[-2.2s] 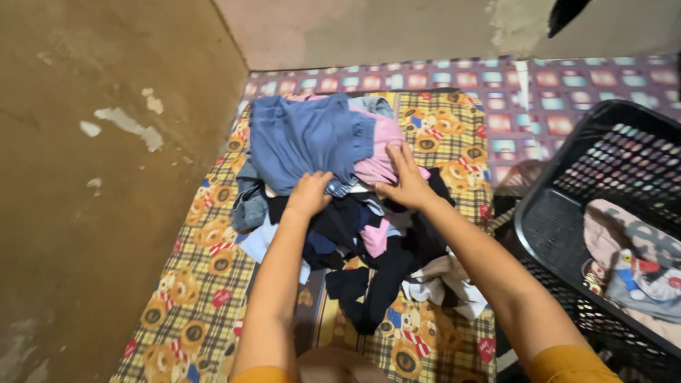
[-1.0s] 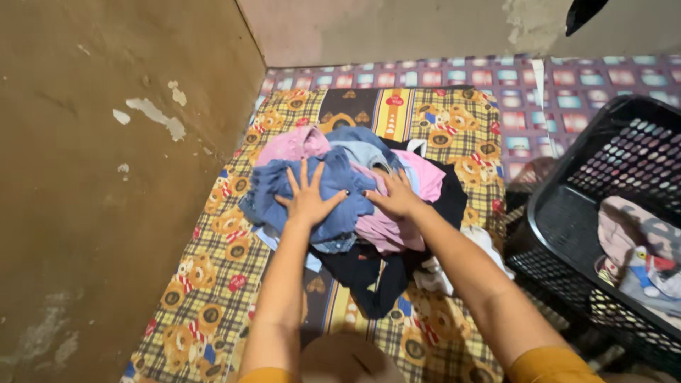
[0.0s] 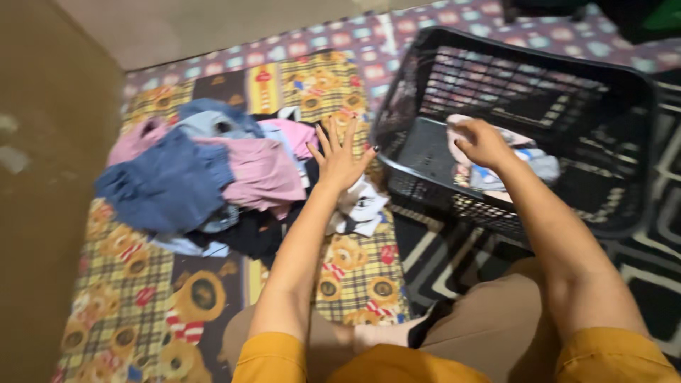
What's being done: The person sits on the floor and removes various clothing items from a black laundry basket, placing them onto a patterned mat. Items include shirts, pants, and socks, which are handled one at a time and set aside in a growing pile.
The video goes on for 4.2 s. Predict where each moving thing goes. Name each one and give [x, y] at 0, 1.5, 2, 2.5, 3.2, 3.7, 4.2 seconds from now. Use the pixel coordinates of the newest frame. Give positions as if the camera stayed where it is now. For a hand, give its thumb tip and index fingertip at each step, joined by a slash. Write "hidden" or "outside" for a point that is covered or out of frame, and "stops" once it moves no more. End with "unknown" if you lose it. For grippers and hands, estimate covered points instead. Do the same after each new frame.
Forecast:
black plastic laundry basket: [516, 133] [508, 133] [510, 127] [502, 123] [526, 115] [526, 125] [529, 126]
gray Doraemon shirt: [521, 170] [507, 158] [507, 157] [510, 195] stops
left hand: [374, 153]/[351, 119] [433, 192]/[423, 176] [436, 183]/[426, 168] [405, 160]/[364, 162] [420, 163]/[393, 164] [420, 168]/[394, 161] [425, 196]/[413, 185]
right hand: [456, 144]/[456, 128] [521, 175]/[534, 158] [522, 174]/[546, 150] [615, 144]/[660, 132] [609, 172]/[638, 153] [635, 180]/outside [537, 211]/[539, 200]

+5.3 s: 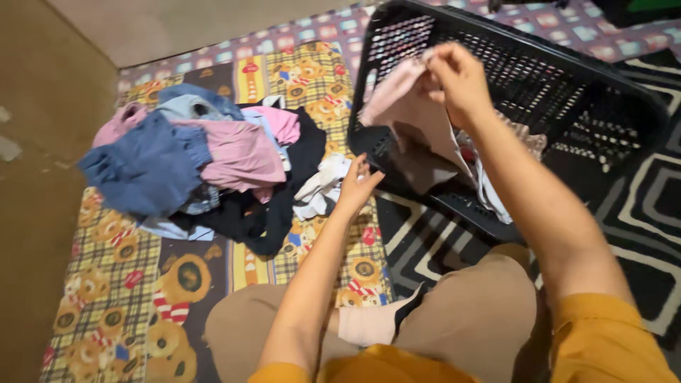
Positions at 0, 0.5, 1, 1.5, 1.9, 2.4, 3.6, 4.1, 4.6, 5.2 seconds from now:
pale pink lettered drawstring top: [420, 122] [247, 115] [21, 75] [117, 147] [135, 146] stops
gray Doraemon shirt: [484, 186] [484, 186] [484, 186] [484, 186] [479, 181] [473, 176] [446, 144] [287, 119] [147, 96] [161, 138]
left hand: [382, 173]/[364, 153] [246, 144]/[236, 134] outside [156, 173]/[123, 161] [196, 164]/[177, 166] [357, 167]/[336, 160] [394, 169]/[373, 145] [230, 125]/[221, 115] [7, 118]/[4, 107] [184, 166]/[148, 141]

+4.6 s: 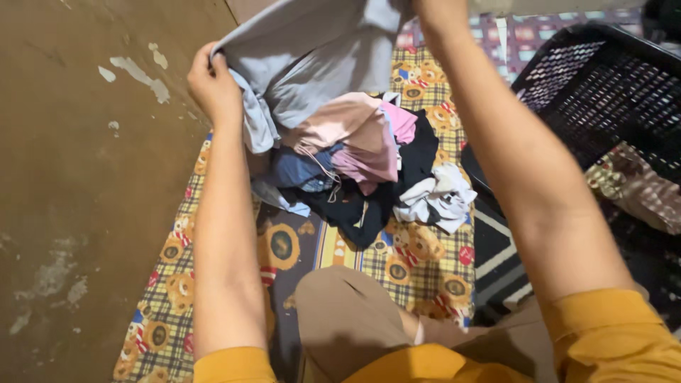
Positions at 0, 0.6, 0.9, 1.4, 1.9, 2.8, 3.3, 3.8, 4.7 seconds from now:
gray Doraemon shirt: [314, 64] [300, 105] [284, 89] stops
peach shirt with cartoon applique: [636, 186] [636, 186] [636, 186] [636, 186] [636, 186] [611, 186] [485, 107] [323, 53] [297, 108]
left hand: [218, 57]/[218, 47] [324, 137]/[300, 106] [413, 150]/[403, 109] [530, 212]/[533, 171] [554, 210]/[557, 173] [545, 207]/[537, 160] [473, 144]/[462, 132] [247, 60]/[233, 45] [399, 133]/[394, 105]
right hand: outside [397, 119]/[388, 102] [470, 140]/[462, 129] [572, 205]/[574, 195] [613, 219]/[632, 199] [631, 140]/[621, 131] unknown

